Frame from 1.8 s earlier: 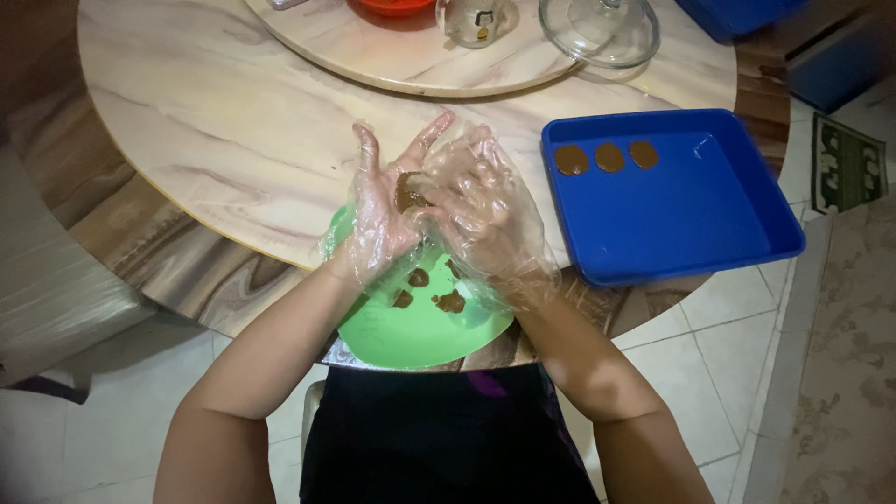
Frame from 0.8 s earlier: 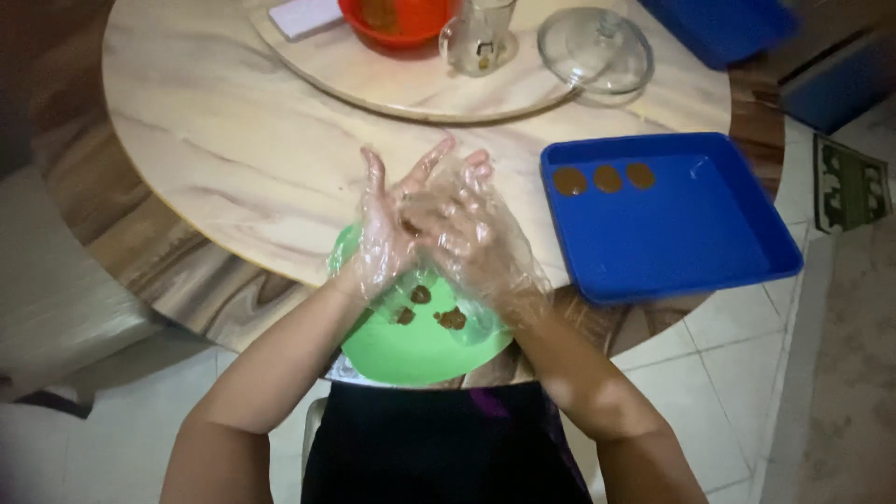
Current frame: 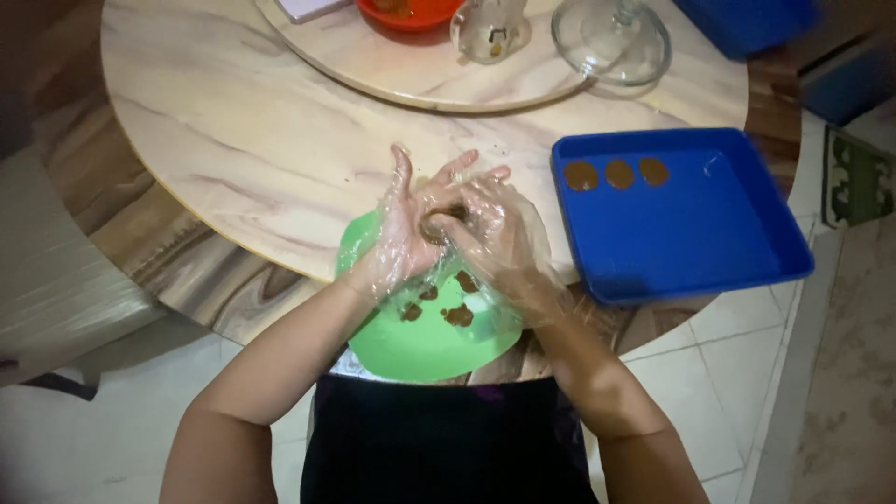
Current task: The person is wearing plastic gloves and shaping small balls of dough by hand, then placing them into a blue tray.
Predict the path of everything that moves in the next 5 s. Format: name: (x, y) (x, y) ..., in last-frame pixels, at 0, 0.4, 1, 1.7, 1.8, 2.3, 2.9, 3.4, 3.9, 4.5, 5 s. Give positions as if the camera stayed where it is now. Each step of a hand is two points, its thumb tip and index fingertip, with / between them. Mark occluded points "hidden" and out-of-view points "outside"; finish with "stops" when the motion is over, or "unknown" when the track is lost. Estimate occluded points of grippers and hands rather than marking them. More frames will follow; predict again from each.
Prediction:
left hand: (389, 145)/(474, 149) (391, 147)/(479, 155) (400, 152)/(484, 173) (392, 152)/(482, 161) (388, 150)/(483, 160) (389, 154)/(470, 162) (398, 157)/(482, 176) (402, 161)/(465, 192) (406, 161)/(482, 181) (406, 159)/(480, 174) (405, 154)/(486, 174)
right hand: (421, 224)/(437, 210) (426, 221)/(423, 213) (428, 230)/(428, 192) (418, 242)/(415, 214) (417, 243)/(415, 218) (420, 245)/(421, 228) (423, 229)/(422, 198) (418, 223)/(420, 203) (431, 226)/(430, 213) (434, 214)/(427, 214) (428, 223)/(421, 215)

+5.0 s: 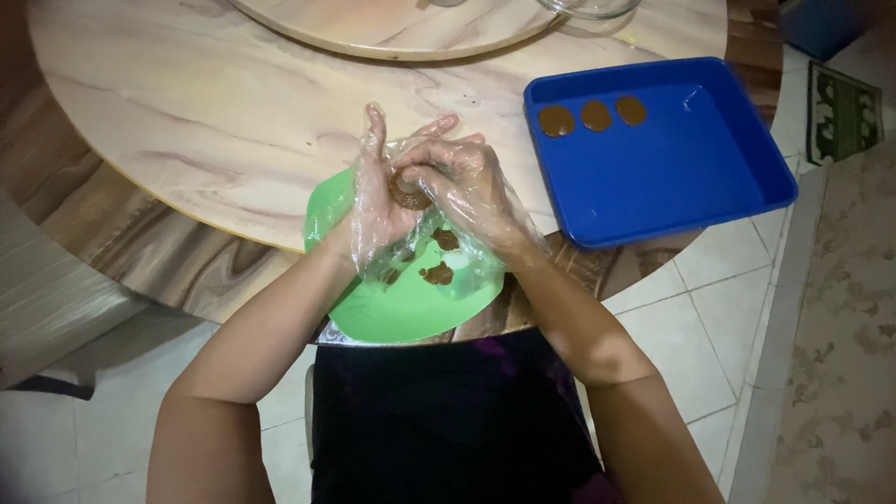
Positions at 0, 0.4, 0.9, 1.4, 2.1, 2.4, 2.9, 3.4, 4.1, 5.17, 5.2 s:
brown dough piece: (409, 189) (409, 190) (405, 180) (410, 186) (434, 166) (434, 169) (484, 137) (684, 92) (666, 107) stops
left hand: (365, 100)/(456, 119) (358, 98)/(458, 136) (363, 100)/(449, 119) (361, 102)/(453, 115) (388, 111)/(460, 135) (395, 109)/(460, 134) (384, 105)/(459, 127) (376, 101)/(455, 122) (374, 100)/(453, 121) (300, 83)/(380, 72) (299, 85)/(378, 73)
right hand: (397, 174)/(388, 165) (395, 169)/(390, 166) (401, 164)/(394, 146) (393, 177)/(388, 160) (417, 167)/(416, 155) (411, 170)/(409, 149) (478, 146)/(478, 132) (699, 83)/(697, 71) (682, 92)/(680, 86) (424, 248)/(401, 232) (427, 251)/(404, 235)

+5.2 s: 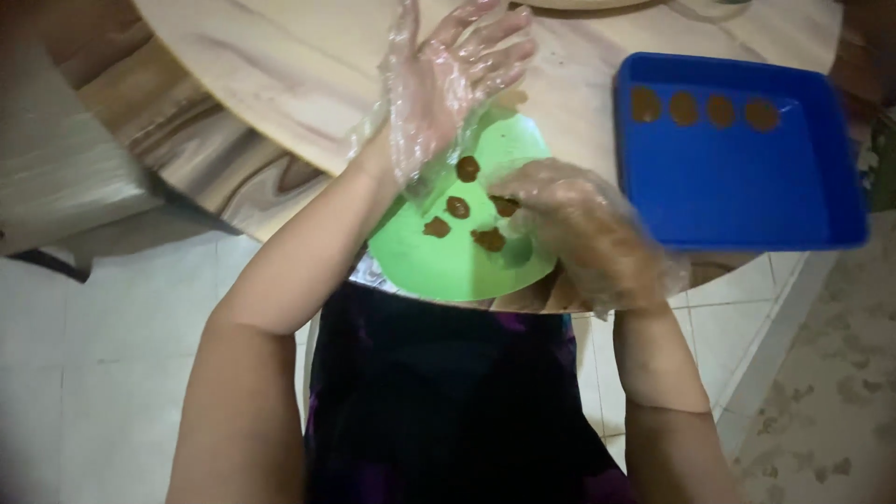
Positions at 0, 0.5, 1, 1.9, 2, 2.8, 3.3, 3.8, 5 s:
brown dough piece: (505, 204) (502, 202) (482, 83) (486, 101) (477, 110) (478, 100) (487, 111) hidden (456, 99)
left hand: outside/(495, 5) outside outside/(503, 7) (436, 20)/(535, 45) (441, 23)/(527, 50) (443, 20)/(524, 56) (453, 28)/(527, 62) (428, 22)/(515, 33) (426, 14)/(512, 25)
right hand: (513, 217)/(494, 195) (503, 205)/(486, 194) (484, 90)/(463, 82) (458, 117)/(459, 100) (461, 119)/(453, 105) (473, 104)/(470, 78) (483, 110)/(463, 105) (512, 133)/(523, 100) (462, 100)/(446, 75)

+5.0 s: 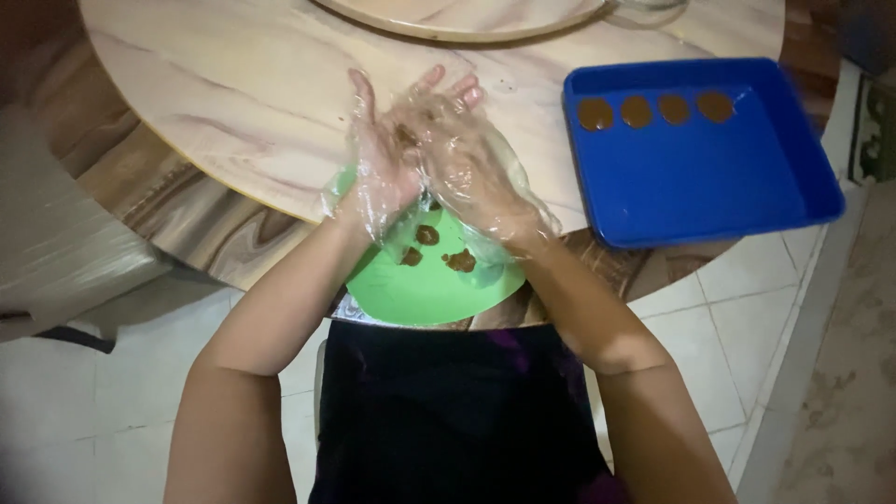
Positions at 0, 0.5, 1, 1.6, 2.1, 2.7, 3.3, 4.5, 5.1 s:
brown dough piece: (406, 136) (408, 158) (412, 139) (427, 142) (421, 130) (426, 149) (432, 168) (414, 154) (418, 128)
left hand: (354, 69)/(443, 63) (358, 72)/(443, 72) (370, 76)/(457, 74) (371, 79)/(455, 80) (363, 67)/(460, 74) (375, 76)/(464, 83) (377, 79)/(461, 85) (375, 76)/(467, 85) (364, 76)/(449, 84)
right hand: (408, 137)/(390, 117) (406, 157)/(391, 149) (411, 146)/(397, 142) (409, 130)/(413, 92) (413, 138)/(400, 120) (436, 136)/(403, 113) (418, 159)/(390, 150) (400, 148)/(395, 134) (415, 135)/(402, 108)

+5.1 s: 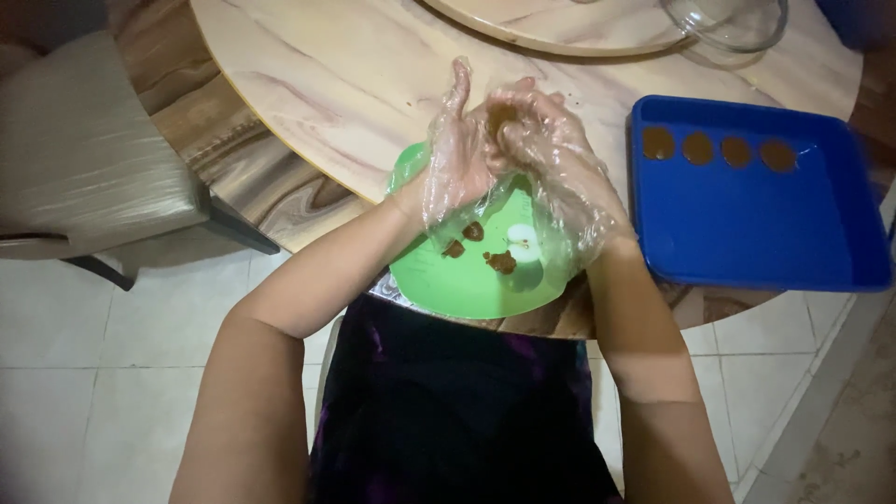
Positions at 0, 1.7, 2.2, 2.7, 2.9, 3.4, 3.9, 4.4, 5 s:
brown dough piece: (500, 122) (512, 125) (488, 124) (499, 119) (507, 135) (505, 141) (512, 137) (498, 134) (483, 144)
left hand: (458, 62)/(537, 86) (470, 63)/(532, 95) (449, 64)/(532, 80) (449, 67)/(534, 80) (457, 71)/(535, 86) (463, 70)/(536, 88) (470, 73)/(534, 94) (463, 67)/(521, 91) (443, 59)/(536, 67)
right hand: (501, 127)/(489, 100) (532, 107)/(507, 102) (488, 122)/(471, 92) (484, 140)/(479, 105) (485, 149)/(486, 109) (498, 128)/(495, 117) (515, 105)/(500, 102) (522, 99)/(505, 82) (495, 150)/(492, 108)

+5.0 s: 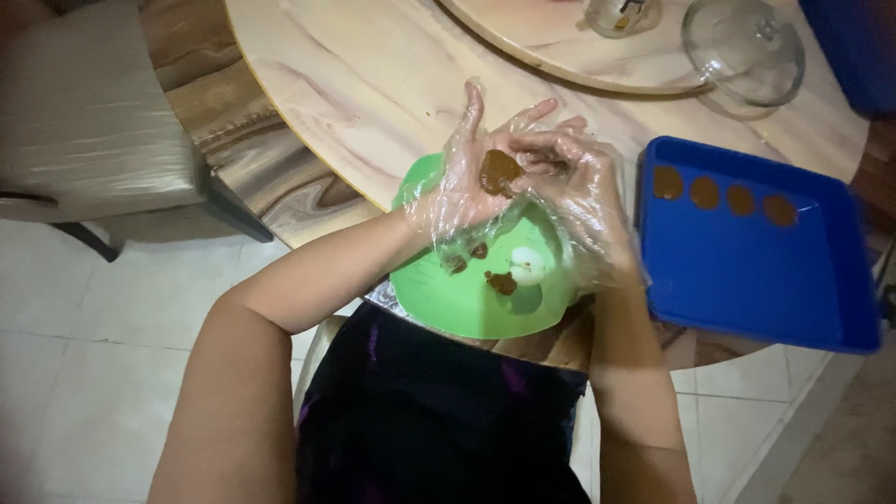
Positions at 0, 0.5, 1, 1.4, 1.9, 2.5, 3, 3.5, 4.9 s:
brown dough piece: (500, 172) (500, 180) (513, 177) (522, 180) (523, 175) (520, 162) (524, 178) (540, 173) (524, 181)
left hand: (471, 84)/(561, 103) (482, 90)/(564, 117) (476, 89)/(560, 113) (475, 110)/(552, 131) (487, 106)/(558, 134) (498, 97)/(554, 139) (486, 112)/(549, 142) stops
right hand: (511, 180)/(514, 139) (506, 175)/(506, 146) (485, 187)/(503, 159) (491, 186)/(501, 168) (507, 160)/(515, 154) (499, 175)/(504, 137) (505, 171)/(513, 150) (511, 164)/(515, 152) (501, 168)/(512, 151)

